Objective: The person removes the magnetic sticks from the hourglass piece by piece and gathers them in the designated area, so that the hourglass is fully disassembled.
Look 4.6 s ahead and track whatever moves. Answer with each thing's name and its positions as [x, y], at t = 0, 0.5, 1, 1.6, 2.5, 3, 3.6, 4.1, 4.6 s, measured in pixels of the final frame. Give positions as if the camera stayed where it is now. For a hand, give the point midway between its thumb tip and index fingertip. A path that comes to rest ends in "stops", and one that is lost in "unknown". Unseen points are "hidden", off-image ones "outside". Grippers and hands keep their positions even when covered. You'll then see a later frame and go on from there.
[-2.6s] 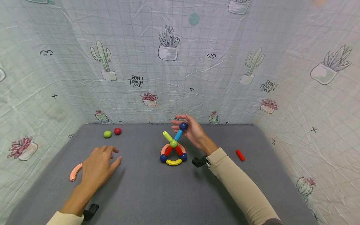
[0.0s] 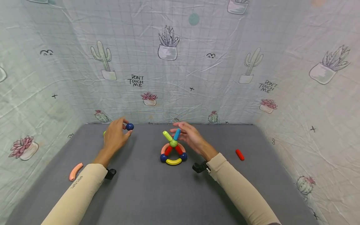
dark blue magnetic ball: [130, 127] [120, 136] stops
light blue straight stick: [177, 134] [177, 134] [177, 134] [178, 135] [178, 134] [188, 133] [220, 142] [229, 149] hidden
left hand: [128, 127] [118, 136] [120, 134] [156, 141] [174, 142] stops
right hand: [174, 125] [174, 133] [174, 134] [176, 135] [177, 134] [188, 134] [219, 143] [229, 152] [212, 141]

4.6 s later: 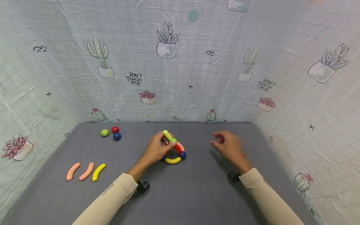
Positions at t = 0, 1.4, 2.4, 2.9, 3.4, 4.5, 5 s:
lime green straight stick: [167, 135] [180, 133] [242, 145] [242, 149] stops
green magnetic ball: [173, 141] [173, 142] [173, 142] [174, 143] [174, 143] [173, 142] [149, 134]
left hand: [173, 142] [173, 141] [174, 144] [174, 146] [173, 145] [172, 143] [149, 135]
right hand: [211, 140] [179, 131] [241, 143] [241, 146] [197, 140] [170, 145] [169, 146]

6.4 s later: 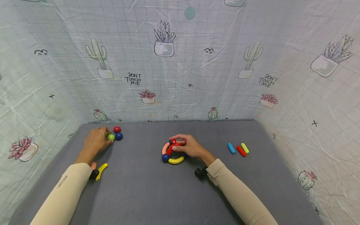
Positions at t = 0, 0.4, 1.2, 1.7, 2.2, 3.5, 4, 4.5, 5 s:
red straight stick: [178, 144] [178, 145] [179, 147] [184, 141] [209, 142] [225, 148] stops
red straight stick: [174, 142] [174, 142] [174, 142] [174, 142] [174, 142] [174, 142] [173, 141] [175, 137] [198, 137]
left hand: [110, 137] [129, 136] [166, 156] stops
right hand: [170, 144] [173, 144] [178, 150] [183, 144] [209, 144] [185, 141] [171, 142] [173, 140] [196, 139]

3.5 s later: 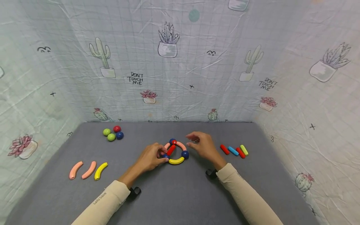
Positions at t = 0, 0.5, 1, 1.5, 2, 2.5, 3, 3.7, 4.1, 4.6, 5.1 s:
red straight stick: [174, 142] [173, 142] [176, 138] [198, 138] [215, 143] [218, 145] [220, 146] stops
red straight stick: [171, 150] [171, 150] [171, 150] [171, 150] [171, 150] [171, 150] [170, 149] [170, 151] [178, 143] [205, 143] [216, 146]
right hand: [185, 142] [172, 142] [174, 140] [197, 140] [214, 145] [210, 143] [174, 147] [168, 150] [176, 143] [203, 144] [213, 146]

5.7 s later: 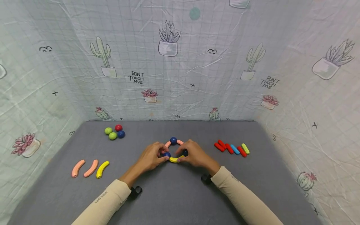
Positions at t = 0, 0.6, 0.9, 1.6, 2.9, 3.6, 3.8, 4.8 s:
yellow curved stick: [175, 160] [175, 161] [176, 161] [175, 159] [124, 161] [113, 166] [108, 168] [108, 168]
pink curved stick: [168, 144] [167, 142] [168, 139] [168, 136] [172, 136] [172, 136] [173, 137] [183, 141]
pink curved stick: [181, 142] [181, 142] [181, 142] [181, 142] [184, 149] [184, 149] [182, 152] [173, 159]
dark blue magnetic ball: [167, 155] [164, 151] [162, 147] [160, 139] [163, 138] [162, 138] [163, 138] [178, 137]
dark blue magnetic ball: [173, 141] [175, 139] [177, 139] [178, 138] [180, 139] [180, 140] [179, 142] [182, 152]
dark blue magnetic ball: [185, 153] [185, 154] [184, 155] [181, 154] [179, 156] [178, 156] [175, 159] [162, 157]
left hand: [167, 156] [165, 151] [163, 147] [173, 155] [126, 162] [124, 159] [143, 158] [165, 159]
right hand: [175, 159] [173, 162] [175, 161] [179, 155] [182, 149] [180, 150] [178, 151] [177, 155]

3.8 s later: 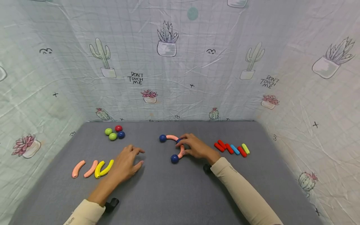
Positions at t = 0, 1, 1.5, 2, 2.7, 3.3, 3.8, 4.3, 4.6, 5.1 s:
pink curved stick: [172, 137] [182, 141] [183, 145] [182, 146] hidden hidden [180, 159] [180, 160] [182, 155] [180, 157]
pink curved stick: [182, 152] [173, 159] [169, 162] [168, 162] [166, 163] [163, 162] [169, 164] [152, 162] [132, 161] [123, 165]
dark blue magnetic ball: [163, 138] [177, 137] [180, 141] [180, 141] [180, 144] [180, 144] [181, 145] [181, 145] [181, 147] [181, 151]
dark blue magnetic ball: [179, 142] [181, 152] [180, 157] [178, 158] [176, 160] [174, 160] [175, 161] [173, 163] [174, 161] [170, 161]
dark blue magnetic ball: [174, 159] [162, 157] [136, 146] [108, 136] [106, 138] stops
left hand: [142, 158] [165, 160] [139, 146] [111, 135] [107, 134] [153, 152] [169, 163] [155, 163] [134, 161] [124, 161]
right hand: [178, 152] [177, 155] [179, 158] [178, 159] [175, 162] [174, 160] [177, 161] [176, 161] [178, 154] [178, 155]

